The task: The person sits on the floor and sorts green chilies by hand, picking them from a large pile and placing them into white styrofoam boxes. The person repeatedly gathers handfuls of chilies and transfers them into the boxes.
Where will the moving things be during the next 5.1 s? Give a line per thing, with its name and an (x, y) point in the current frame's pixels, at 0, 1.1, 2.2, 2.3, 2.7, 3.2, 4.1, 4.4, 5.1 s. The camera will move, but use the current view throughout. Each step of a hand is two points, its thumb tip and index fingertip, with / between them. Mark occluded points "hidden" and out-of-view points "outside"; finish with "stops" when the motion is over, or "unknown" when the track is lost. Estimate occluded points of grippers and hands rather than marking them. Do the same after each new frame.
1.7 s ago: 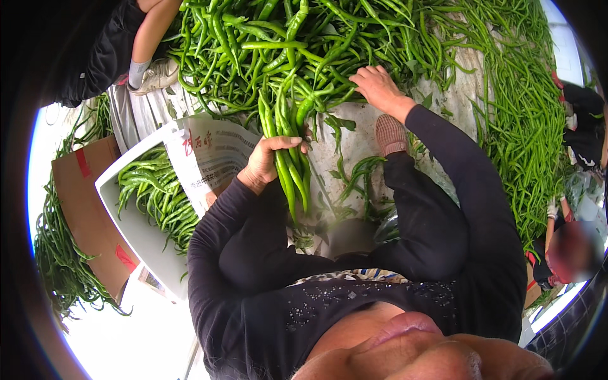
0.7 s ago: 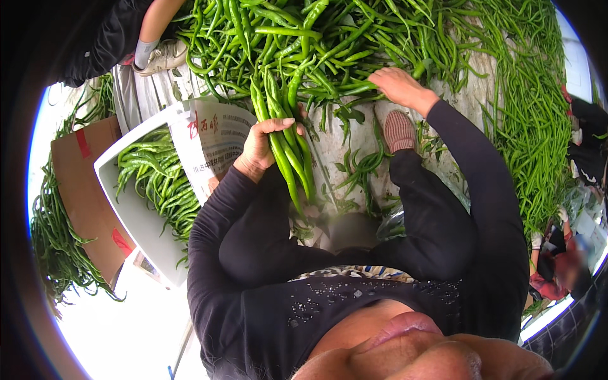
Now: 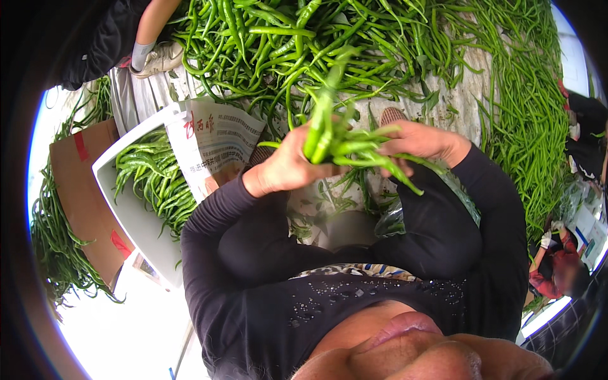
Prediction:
bunch of green chilies: (334, 141) (215, 355) (208, 262) (208, 261) (204, 260) (204, 260) (204, 260) hidden hidden
left hand: (339, 169)/(350, 131) (290, 276)/(278, 302) (229, 251)/(227, 241) (232, 254)/(231, 240) (252, 255)/(247, 239) (246, 252)/(242, 235) (235, 244)/(228, 231) (225, 235)/(211, 235) (222, 226)/(214, 221)
right hand: (381, 149)/(375, 158) (278, 353)/(269, 279) (311, 212)/(299, 192) (310, 216)/(300, 191) (315, 218)/(308, 190) (316, 215)/(310, 185) (328, 200)/(322, 176) (336, 194)/(329, 170) (352, 199)/(344, 178)

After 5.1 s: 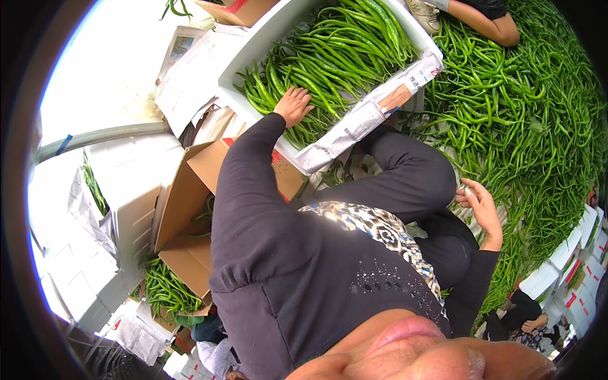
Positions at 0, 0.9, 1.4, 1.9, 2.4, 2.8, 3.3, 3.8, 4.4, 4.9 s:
bunch of green chilies: hidden hidden hidden hidden hidden hidden hidden hidden (431, 127) (430, 140)
single green chili: hidden hidden (256, 62) (436, 85) (472, 179) hidden hidden hidden hidden hidden
pair of green chilies: hidden hidden hidden hidden hidden hidden (448, 163) (453, 186) hidden hidden
left hand: (310, 107)/(308, 96) (280, 75)/(271, 75) (262, 59)/(260, 63) (430, 64)/(431, 65) (458, 199)/(470, 183) (431, 154)/(431, 146) (409, 156)/(413, 158) (440, 178)/(449, 172) (431, 136)/(427, 135) (438, 143)/(440, 147)
right hand: (468, 191)/(463, 181) (472, 189)/(468, 179) (473, 189)/(468, 179) (483, 181)/(481, 165) (487, 197)/(486, 188) (451, 167)/(454, 159) (449, 174)/(453, 175) (454, 192)/(443, 194) (432, 148)/(428, 145) (441, 162)/(434, 162)

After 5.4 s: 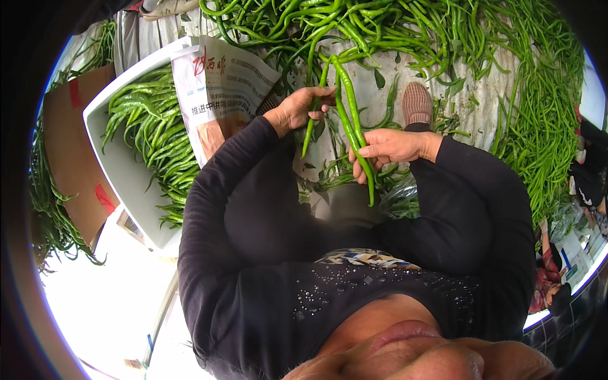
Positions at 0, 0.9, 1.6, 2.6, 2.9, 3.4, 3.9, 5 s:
bunch of green chilies: (317, 104) (362, 144) (317, 93) (303, 81) (296, 83) (286, 82) (295, 85) (302, 86)
left hand: (331, 87)/(336, 93) (375, 156)/(376, 160) (335, 80)/(342, 80) (315, 66)/(324, 67) (308, 65)/(314, 67) (295, 62)/(303, 61) (308, 67)/(317, 71) (312, 71)/(322, 76)
right hand: (362, 152)/(353, 160) (364, 43)/(365, 50) (377, 127)/(374, 132) (359, 91)/(350, 71) (365, 69)/(358, 63) (378, 119)/(373, 116) (381, 121)/(374, 111) (400, 84)/(394, 79)

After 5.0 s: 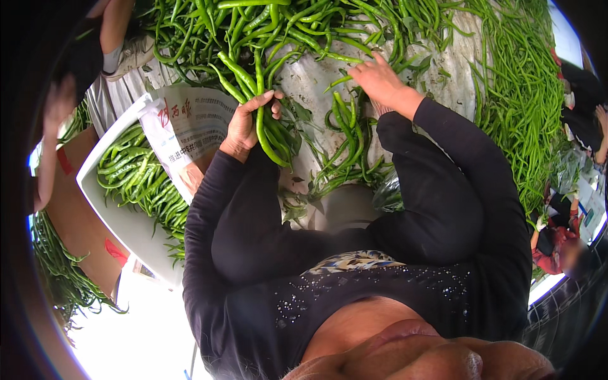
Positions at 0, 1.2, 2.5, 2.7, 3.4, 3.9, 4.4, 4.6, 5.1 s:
bunch of green chilies: (263, 109) (307, 121) (282, 117) (280, 116) (299, 114) (341, 115) (239, 84) (199, 112) (202, 132)
single green chili: hidden hidden (351, 57) (360, 89) hidden hidden hidden hidden hidden
left hand: (269, 92)/(280, 94) (314, 118)/(324, 119) (293, 109)/(299, 100) (292, 103)/(299, 92) (315, 132)/(316, 116) (336, 153)/(347, 125) (274, 108)/(274, 85) (182, 94)/(195, 80) (189, 119)/(194, 92)
right hand: (362, 79)/(355, 75) (328, 157)/(318, 157) (363, 65)/(365, 56) (363, 87)/(359, 96) (349, 66)/(348, 54) (391, 114)/(396, 108) (338, 76)/(339, 77) (323, 87)/(312, 79) (292, 100)/(272, 93)

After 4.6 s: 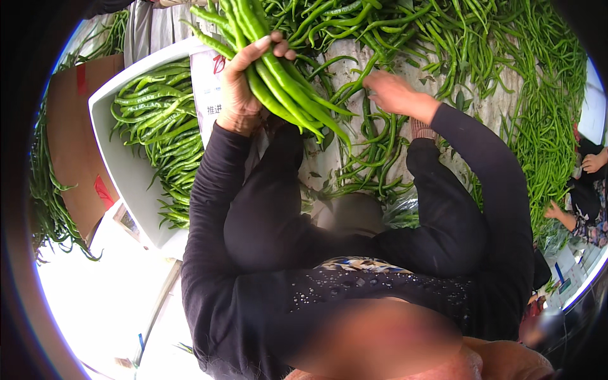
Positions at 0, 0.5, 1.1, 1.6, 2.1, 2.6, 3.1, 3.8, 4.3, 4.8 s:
bunch of green chilies: (271, 71) (259, 94) (271, 98) (293, 100) (325, 104) (331, 101) (326, 98) (332, 98) (325, 92) (275, 64)
single green chili: hidden hidden (409, 93) (397, 107) (388, 100) hidden hidden hidden hidden hidden
left hand: (262, 45)/(278, 38) (254, 75)/(264, 51) (267, 82)/(279, 61) (298, 88)/(310, 71) (340, 96)/(348, 86) (346, 102)/(354, 85) (342, 97)/(349, 85) (349, 99)/(350, 94) (337, 91)/(340, 82) (280, 49)/(295, 40)
right hand: (374, 95)/(367, 84) (337, 97)/(320, 83) (393, 161)/(386, 154) (389, 94)/(392, 90) (386, 102)/(376, 83) (384, 61)/(385, 54) (403, 69)/(400, 75) (401, 74)/(392, 83) outside (493, 25)/outside

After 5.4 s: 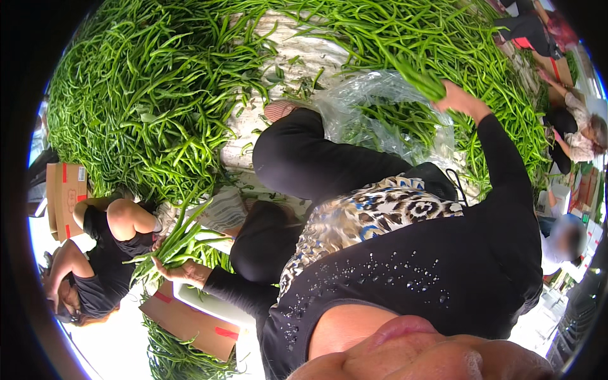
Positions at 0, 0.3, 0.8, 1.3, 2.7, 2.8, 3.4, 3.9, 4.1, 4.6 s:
bunch of green chilies: (179, 242) (170, 253) (167, 258) (197, 312) (209, 272) (208, 272) (210, 286) (208, 276) (209, 283) (215, 265)
handful of green chilies: (418, 78) (407, 122) hidden hidden hidden hidden hidden hidden hidden hidden
single green chili: hidden hidden hidden hidden (349, 67) (380, 80) hidden hidden hidden hidden
long green chili: hidden hidden hidden hidden hidden hidden hidden hidden (203, 271) (265, 188)
left hand: (155, 259)/(153, 250) (152, 268)/(148, 256) (149, 277)/(143, 258) (191, 331)/(188, 326) (194, 293)/(192, 285) (194, 294)/(192, 285) (203, 309)/(200, 303) (198, 302)/(195, 293) (193, 285)/(190, 276) (208, 287)/(206, 282)
right hand: (435, 109)/(428, 96) (441, 143)/(435, 130) (406, 117)/(401, 103) (407, 103)/(416, 93) (370, 76)/(365, 67) (395, 91)/(389, 80) (401, 97)/(398, 87) (227, 206)/(214, 210) (225, 282)/(215, 288) (290, 123)/(272, 121)

